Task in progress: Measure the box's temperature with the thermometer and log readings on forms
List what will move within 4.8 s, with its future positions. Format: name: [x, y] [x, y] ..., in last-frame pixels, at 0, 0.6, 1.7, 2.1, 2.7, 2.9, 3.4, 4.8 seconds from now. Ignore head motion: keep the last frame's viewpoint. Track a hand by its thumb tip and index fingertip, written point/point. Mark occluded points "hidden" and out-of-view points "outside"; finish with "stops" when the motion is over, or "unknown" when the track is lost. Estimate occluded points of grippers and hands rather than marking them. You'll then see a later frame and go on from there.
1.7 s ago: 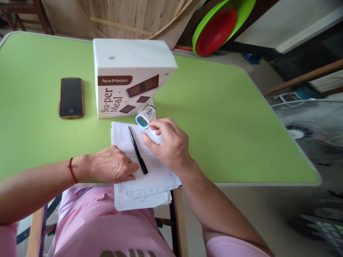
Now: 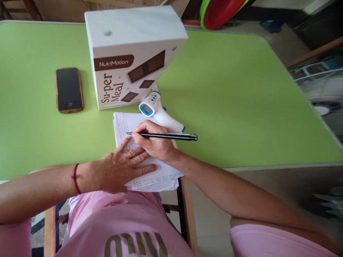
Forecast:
white NutriMotion Super Meal box: [131, 62] [131, 62] [131, 62] [131, 62] [131, 62] [131, 62] [131, 62] [124, 66]
white and blue infrared thermometer: [158, 113] [158, 113] [158, 113] [158, 113] [158, 113] [158, 113] [158, 113] [152, 108]
black pen: [162, 136] [163, 135] [164, 136] [166, 134] [167, 134] [166, 134] [165, 134] [138, 143]
left hand: [131, 192]/[156, 167] [130, 190]/[156, 167] [128, 191]/[156, 167] [128, 191]/[156, 167] [128, 192]/[156, 167] [128, 192]/[156, 167] [129, 191]/[156, 167] [117, 100]/[93, 69]
right hand: [133, 133]/[137, 137] [133, 133]/[138, 136] [134, 132]/[139, 136] [136, 131]/[141, 136] [136, 131]/[142, 136] [137, 131]/[141, 136] [134, 131]/[140, 136] [146, 117]/[156, 100]

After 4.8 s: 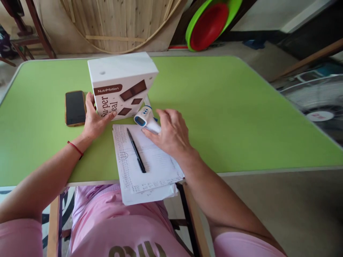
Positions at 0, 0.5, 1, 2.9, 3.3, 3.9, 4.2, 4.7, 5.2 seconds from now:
white NutriMotion Super Meal box: [121, 89] [121, 83] [124, 96] [120, 91] [114, 87] [120, 87] [122, 87] [122, 91] [122, 91]
white and blue infrared thermometer: [148, 120] [186, 98] [148, 138] [161, 139] [174, 131] [152, 118] [157, 123] stops
black pen: [136, 151] [136, 151] [136, 151] [136, 151] [136, 151] [136, 151] [136, 151] [149, 134] [160, 136]
left hand: [117, 115]/[97, 91] [116, 113]/[98, 97] [114, 116]/[107, 110] [114, 116]/[105, 105] [112, 113]/[97, 97] [114, 113]/[106, 102] [115, 115]/[106, 102] [137, 158]/[143, 157] [138, 197]/[157, 175]
right hand: [143, 128]/[151, 114] [169, 117]/[180, 106] [136, 145]/[133, 140] [148, 145]/[146, 144] [162, 139]/[160, 140] [146, 129]/[155, 128] [140, 132]/[145, 132] [145, 127]/[142, 119] [134, 141]/[132, 140]

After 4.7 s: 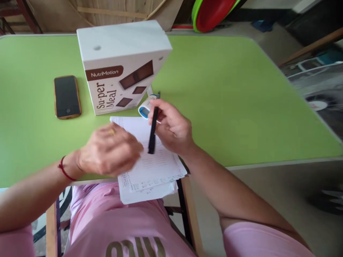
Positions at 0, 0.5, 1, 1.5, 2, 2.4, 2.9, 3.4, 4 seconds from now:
black pen: [153, 130] [165, 131] [167, 139] [164, 140] [166, 139] [166, 140] [167, 140] [170, 139] [171, 140]
left hand: [138, 157]/[145, 157] [137, 193]/[157, 170] [130, 191]/[157, 170] [129, 192]/[157, 171] [129, 195]/[158, 170] [130, 191]/[157, 170] stops
right hand: [148, 120]/[143, 111] [134, 136]/[131, 135] [129, 136]/[134, 141] [128, 137]/[132, 142] [128, 138]/[133, 143] [130, 138]/[134, 142] [131, 138]/[135, 142] [131, 137]/[136, 142] [130, 137]/[138, 143]

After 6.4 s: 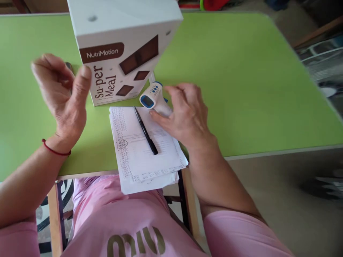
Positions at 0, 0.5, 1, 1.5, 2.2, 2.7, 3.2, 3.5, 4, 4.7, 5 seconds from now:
white NutriMotion Super Meal box: [123, 50] [120, 52] [124, 68] [127, 66] [131, 64] [129, 66] [112, 49] [109, 46] [118, 50] [128, 56] [128, 56]
white and blue infrared thermometer: [158, 102] [184, 82] [142, 129] [144, 129] [146, 129] [148, 128] [186, 110] [174, 94] [156, 95] [157, 101] [157, 101]
black pen: [146, 131] [146, 131] [146, 131] [146, 131] [146, 131] [146, 131] [146, 131] [146, 131] [146, 131] [155, 131] [189, 136]
left hand: [78, 68]/[69, 78] [112, 92]/[91, 65] [110, 98]/[98, 86] [111, 99]/[99, 83] [112, 100]/[98, 83] [113, 102]/[97, 82] [108, 96]/[85, 71] [107, 92]/[83, 62] [110, 91]/[91, 63] [112, 103]/[93, 73] [119, 124]/[98, 75]
right hand: [149, 110]/[156, 94] [164, 104]/[171, 94] [130, 143]/[128, 145] [126, 143]/[127, 143] [128, 142]/[128, 140] [130, 141]/[130, 136] [168, 126]/[165, 121] [165, 109]/[168, 100] [152, 106]/[156, 94] [147, 118]/[137, 110] [153, 125]/[143, 124]

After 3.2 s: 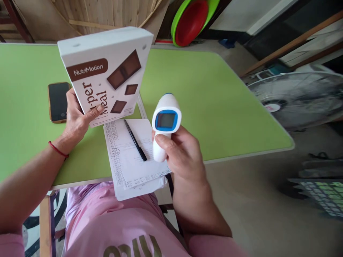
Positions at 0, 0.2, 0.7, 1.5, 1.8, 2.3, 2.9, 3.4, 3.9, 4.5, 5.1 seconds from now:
white NutriMotion Super Meal box: [107, 77] [105, 75] [112, 77] [119, 82] stops
white and blue infrared thermometer: [165, 123] [158, 110] [144, 110] [145, 115] stops
black pen: [136, 141] [136, 141] [136, 141] [144, 140] [170, 143] [158, 140] [156, 145] [157, 143] [158, 144] stops
left hand: [104, 110]/[85, 90] [103, 108]/[84, 83] [105, 106]/[90, 84] [107, 116]/[91, 91] [114, 134]/[95, 93] [114, 135]/[92, 87] stops
right hand: [153, 135]/[151, 131] [152, 122]/[154, 114] [142, 119]/[145, 110] [137, 129]/[129, 122] [141, 135]/[134, 134] [125, 141]/[128, 144] [123, 143]/[127, 147] [125, 142]/[128, 147] [125, 143]/[129, 147] stops

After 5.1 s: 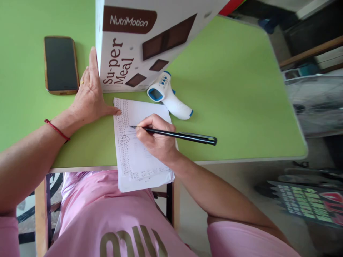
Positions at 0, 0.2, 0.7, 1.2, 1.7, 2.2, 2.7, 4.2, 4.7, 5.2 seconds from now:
white NutriMotion Super Meal box: [148, 37] [148, 37] [148, 37] [148, 37] [148, 37] [148, 37] [137, 20] [151, 35] stops
white and blue infrared thermometer: [168, 96] [168, 96] [168, 96] [168, 96] [168, 96] [168, 96] [165, 86] [160, 110] stops
black pen: [174, 134] [173, 133] [173, 133] [172, 133] [193, 137] [146, 129] [153, 149] stops
left hand: [120, 116]/[98, 46] [120, 116]/[99, 44] [120, 116]/[98, 45] [122, 115]/[97, 42] [116, 116]/[98, 47] [120, 96]/[92, 40] [118, 80]/[100, 52] [126, 89]/[110, 72] stops
right hand: [136, 128]/[141, 132] [137, 127]/[142, 133] [136, 126]/[140, 132] [137, 127]/[141, 133] [152, 119]/[151, 119] [139, 107]/[130, 110] [156, 98]/[164, 96] [142, 121]/[138, 119] [140, 122]/[139, 120] [139, 122]/[144, 122]

